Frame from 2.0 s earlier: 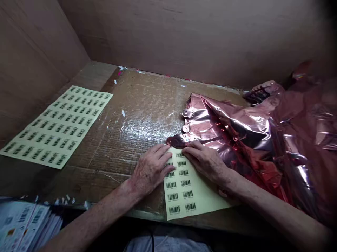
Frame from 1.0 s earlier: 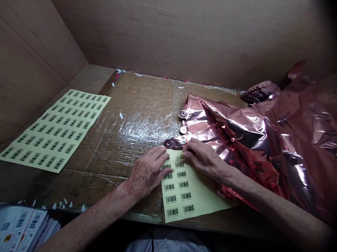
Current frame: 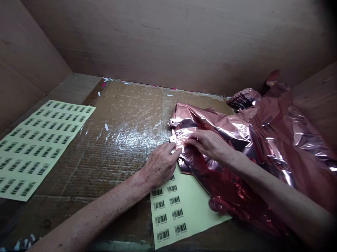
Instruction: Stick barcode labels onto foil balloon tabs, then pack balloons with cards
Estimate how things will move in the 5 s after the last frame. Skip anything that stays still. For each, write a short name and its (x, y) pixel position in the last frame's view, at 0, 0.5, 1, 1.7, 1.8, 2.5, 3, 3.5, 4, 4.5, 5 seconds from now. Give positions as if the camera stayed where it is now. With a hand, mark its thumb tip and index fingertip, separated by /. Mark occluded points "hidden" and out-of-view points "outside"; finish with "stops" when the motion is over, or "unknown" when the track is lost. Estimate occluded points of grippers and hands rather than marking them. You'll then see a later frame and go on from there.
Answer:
rose gold foil balloon: (234, 157) (242, 164) (270, 158) hidden hidden hidden hidden hidden hidden hidden hidden
rose gold foil balloon: hidden hidden hidden (235, 159) (235, 159) (235, 159) (235, 159) (237, 159) (245, 164) (261, 170) (288, 156)
barcode label: hidden hidden hidden (155, 173) (155, 173) (167, 169) (185, 146) hidden hidden hidden hidden
left hand: (176, 157)/(182, 152) (178, 154)/(181, 153) (171, 157)/(176, 156) (159, 159)/(163, 155) (159, 159)/(162, 154) (159, 158)/(162, 156) (178, 158)/(179, 153) (173, 157)/(181, 151) (181, 154)/(183, 153) (190, 157)/(193, 146) (184, 171)/(182, 149)
right hand: (188, 141)/(190, 143) (185, 153)/(185, 157) (248, 109)/(250, 118) (164, 171)/(158, 171) (163, 170)/(158, 172) (170, 160)/(172, 165) (187, 140)/(190, 147) (189, 141)/(192, 146) (185, 153)/(187, 157) (209, 137)/(214, 144) (250, 109)/(249, 109)

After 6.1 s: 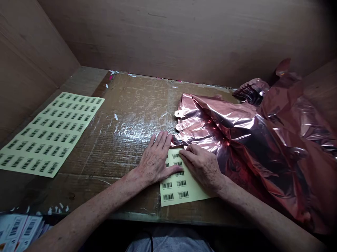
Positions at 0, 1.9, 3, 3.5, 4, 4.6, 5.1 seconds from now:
rose gold foil balloon: (243, 148) (240, 142) (281, 143) hidden hidden hidden hidden
barcode label: (176, 155) (193, 131) hidden hidden hidden hidden hidden
barcode label: (162, 167) (162, 167) (162, 167) (162, 167) (163, 158) (191, 132) hidden
left hand: (183, 169)/(172, 135) (180, 142)/(187, 139) (185, 141)/(188, 142) (165, 149)/(170, 146) (164, 150)/(169, 144) (185, 147)/(186, 140) (180, 142)/(187, 140)
right hand: (184, 153)/(182, 155) (193, 132)/(193, 131) (247, 99)/(253, 101) (171, 157)/(168, 158) (169, 154)/(171, 158) (195, 130)/(198, 136) (195, 132)/(195, 131)

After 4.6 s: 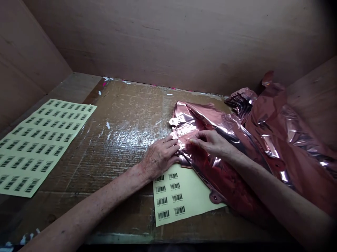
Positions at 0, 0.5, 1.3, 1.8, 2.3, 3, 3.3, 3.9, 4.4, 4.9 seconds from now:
rose gold foil balloon: (234, 155) (234, 155) (238, 158) (243, 161) (267, 152) hidden hidden hidden hidden hidden
barcode label: (173, 176) (173, 176) (173, 176) (173, 176) (173, 176) (173, 176) (173, 176) (173, 177) (189, 146) hidden
left hand: (180, 157)/(181, 149) (175, 152)/(183, 149) (184, 149)/(186, 146) (190, 147)/(191, 137) (172, 152)/(176, 151) (175, 164)/(180, 152) (174, 165)/(180, 151) (174, 165)/(180, 152) (183, 157)/(185, 153) (177, 153)/(184, 148)
right hand: (190, 139)/(193, 145) (190, 141)/(190, 139) (189, 147)/(186, 149) (196, 140)/(199, 147) (245, 110)/(243, 118) (180, 175)/(176, 176) (176, 172)/(178, 175) (179, 172)/(180, 176) (193, 142)/(198, 149) (189, 138)/(193, 143)

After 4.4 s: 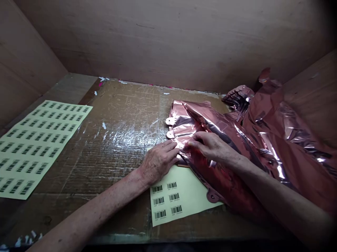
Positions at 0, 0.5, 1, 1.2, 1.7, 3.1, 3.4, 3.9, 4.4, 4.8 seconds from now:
partly used yellow barcode label sheet: (179, 188) (179, 188) (179, 188) (179, 188) (179, 188) (173, 171) (174, 171) (173, 174) stops
rose gold foil balloon: hidden hidden hidden hidden hidden (239, 152) (236, 150) (226, 146) stops
barcode label: (155, 177) (155, 177) (155, 177) (155, 177) (155, 177) (155, 177) (155, 177) (155, 177) (148, 169) (154, 164)
left hand: (179, 156)/(181, 152) (172, 152)/(180, 147) (178, 148)/(179, 148) (179, 150)/(182, 145) (173, 157)/(176, 147) (180, 162)/(167, 132) (167, 159)/(160, 128) (155, 156)/(157, 146) stops
right hand: (189, 140)/(194, 147) (185, 137)/(190, 142) (185, 149)/(183, 152) (186, 144)/(188, 151) unknown

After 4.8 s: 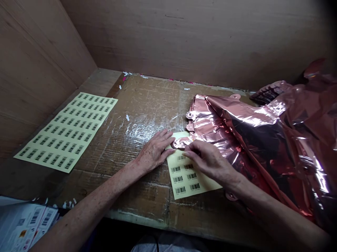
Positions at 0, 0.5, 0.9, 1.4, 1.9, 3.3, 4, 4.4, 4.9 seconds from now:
rose gold foil balloon: (255, 147) (255, 147) (257, 149) (263, 154) (289, 161) hidden hidden hidden hidden
barcode label: (182, 157) (206, 132) hidden hidden hidden hidden hidden hidden hidden
barcode label: (189, 167) (189, 167) (189, 167) (189, 167) (189, 167) (187, 167) (203, 136) hidden hidden
left hand: (173, 152)/(175, 140) (195, 145)/(196, 143) (188, 145)/(199, 141) (198, 142)/(200, 139) (193, 146)/(196, 145) (181, 150)/(183, 147) (195, 146)/(198, 143) (190, 144)/(198, 141) (195, 142)/(197, 141)
right hand: (185, 151)/(187, 156) (205, 133)/(206, 138) (206, 130)/(207, 135) (201, 139)/(202, 145) (260, 106)/(262, 119) (192, 160)/(194, 162) (208, 132)/(211, 140) (204, 132)/(207, 138) (202, 143)/(201, 147)

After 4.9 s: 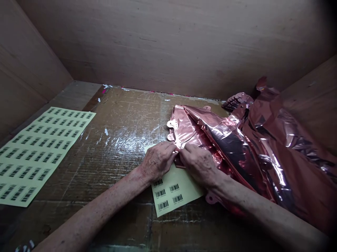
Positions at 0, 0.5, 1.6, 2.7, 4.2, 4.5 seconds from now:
rose gold foil balloon: (233, 160) (241, 163) hidden hidden hidden hidden
barcode label: (158, 183) (158, 183) (158, 183) (158, 182) (183, 140) hidden
left hand: (176, 152)/(178, 151) (178, 149)/(179, 142) (164, 156)/(167, 153) (164, 158)/(168, 156) (168, 155)/(178, 149) (176, 150)/(177, 149)
right hand: (183, 153)/(182, 156) (189, 141)/(196, 148) unknown

